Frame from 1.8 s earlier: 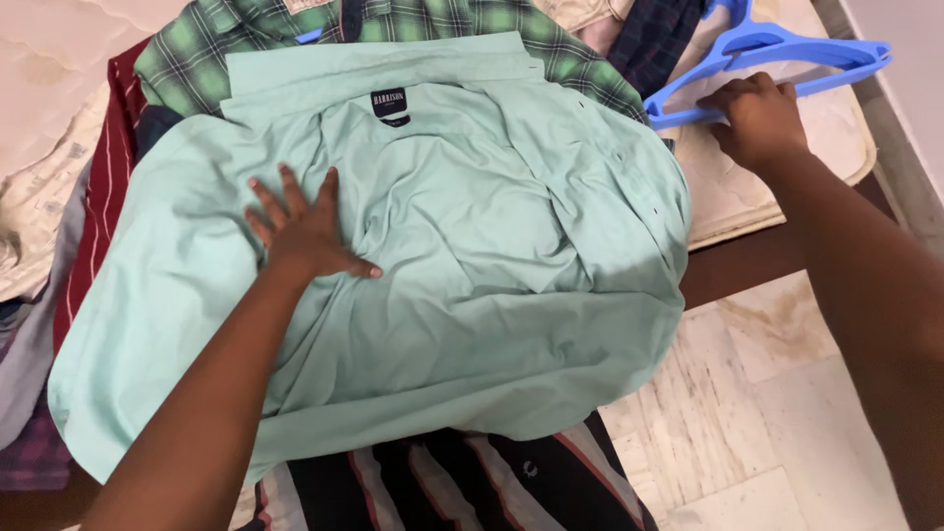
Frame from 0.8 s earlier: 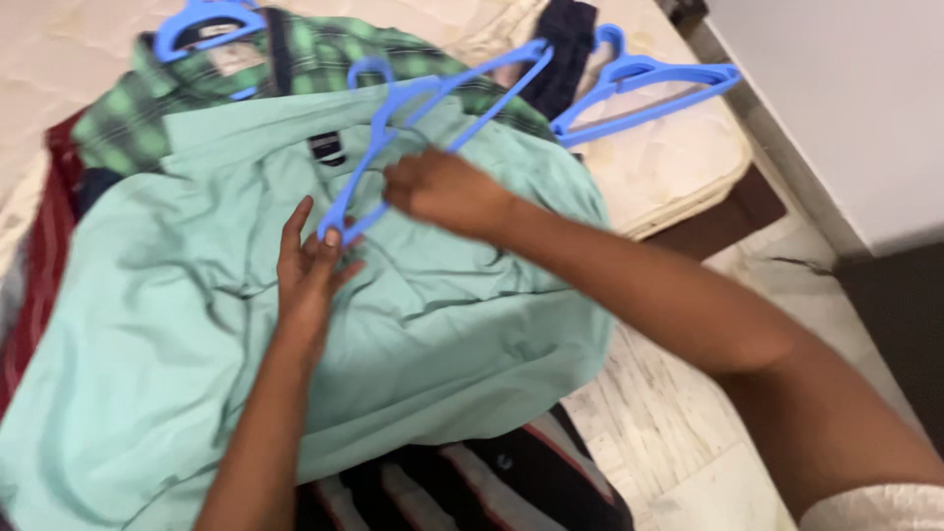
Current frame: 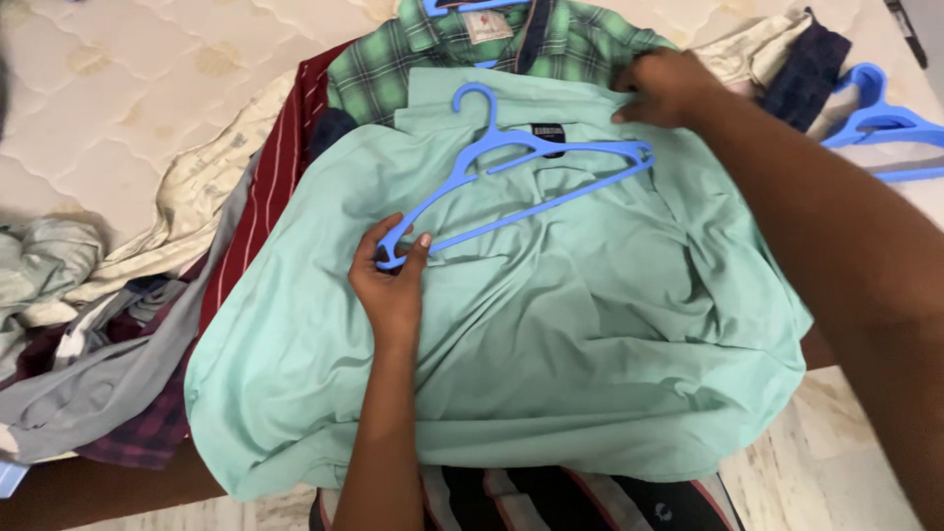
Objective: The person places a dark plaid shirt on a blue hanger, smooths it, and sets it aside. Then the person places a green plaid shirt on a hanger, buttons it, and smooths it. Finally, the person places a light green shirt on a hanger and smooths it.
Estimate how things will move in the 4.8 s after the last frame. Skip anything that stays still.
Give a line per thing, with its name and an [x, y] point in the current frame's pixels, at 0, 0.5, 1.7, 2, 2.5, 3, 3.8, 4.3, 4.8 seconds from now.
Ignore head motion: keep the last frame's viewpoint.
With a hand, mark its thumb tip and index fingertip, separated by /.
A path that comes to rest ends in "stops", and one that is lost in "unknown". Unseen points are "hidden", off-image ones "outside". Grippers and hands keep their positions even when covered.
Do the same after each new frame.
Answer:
light green shirt: [501, 295] hidden [500, 297] [511, 293] [531, 292] [540, 303] [551, 294] [563, 270] [538, 234]
blue plastic hanger: [509, 174] [522, 152] [518, 164] [519, 160] [522, 99] [527, 92] [556, 102] [552, 87] [459, 27]
left hand: [431, 239]/[405, 217] [431, 229]/[408, 199] [415, 173]/[384, 136] [373, 128]/[353, 108] [538, 327]/[509, 286] outside/[600, 512] [519, 131]/[487, 136] [479, 85]/[457, 72] [377, 9]/[351, 1]

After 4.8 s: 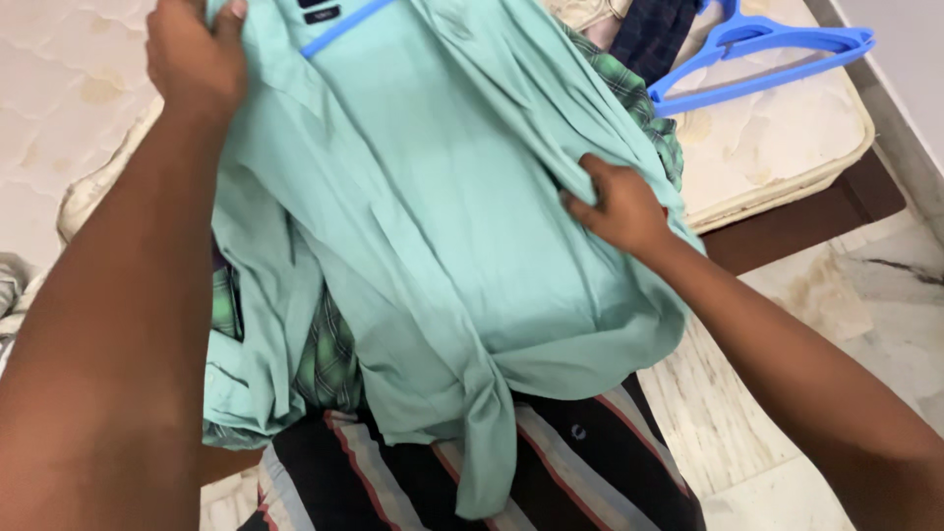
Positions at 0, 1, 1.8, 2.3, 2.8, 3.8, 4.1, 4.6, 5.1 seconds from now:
light green shirt: [443, 199] [426, 202] [430, 209] [430, 209] [430, 209] [411, 196] [412, 190] [401, 183] [408, 190]
blue plastic hanger: [327, 12] [294, 28] stops
left hand: [239, 7]/[212, 3] [401, 314]/[379, 271] [409, 312]/[383, 264] [410, 313]/[385, 262] [413, 312]/[385, 262] [83, 359]/[39, 318] outside [210, 352]/[184, 347] [416, 408]/[412, 388]
right hand: [568, 199]/[586, 182] [512, 291]/[521, 244] [511, 289]/[519, 241] [511, 290]/[519, 242] [510, 286]/[517, 238] [519, 270]/[515, 240] [520, 286]/[516, 259] [511, 291]/[509, 260] [547, 323]/[551, 289]

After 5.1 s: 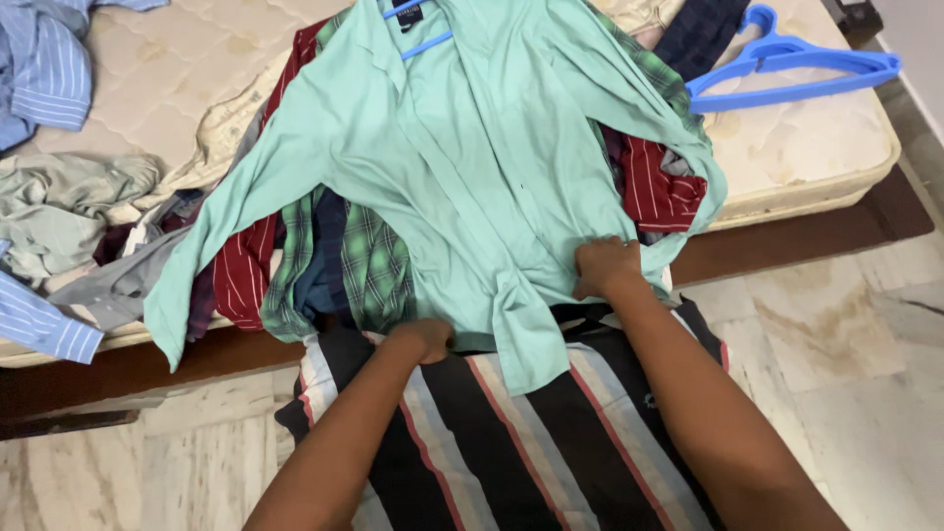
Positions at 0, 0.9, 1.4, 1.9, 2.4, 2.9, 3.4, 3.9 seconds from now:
light green shirt: [472, 162] [475, 165] [475, 171] [471, 159] [468, 157] [464, 162] [478, 174] [493, 179]
blue plastic hanger: [411, 18] [411, 18] [411, 18] [411, 18] [417, 12] [436, 31] stops
left hand: [448, 360]/[447, 345] [528, 360]/[540, 304] [469, 286]/[456, 278] [447, 261]/[414, 244] [388, 283]/[392, 282] [439, 280]/[425, 280] [480, 232]/[465, 228] [467, 209]/[461, 189]
right hand: [577, 299]/[585, 272] [531, 292]/[530, 275] [580, 296]/[573, 291] [563, 281]/[577, 256] [560, 306]/[568, 287] [532, 294]/[564, 294] [521, 263]/[557, 271] [546, 247]/[579, 259]

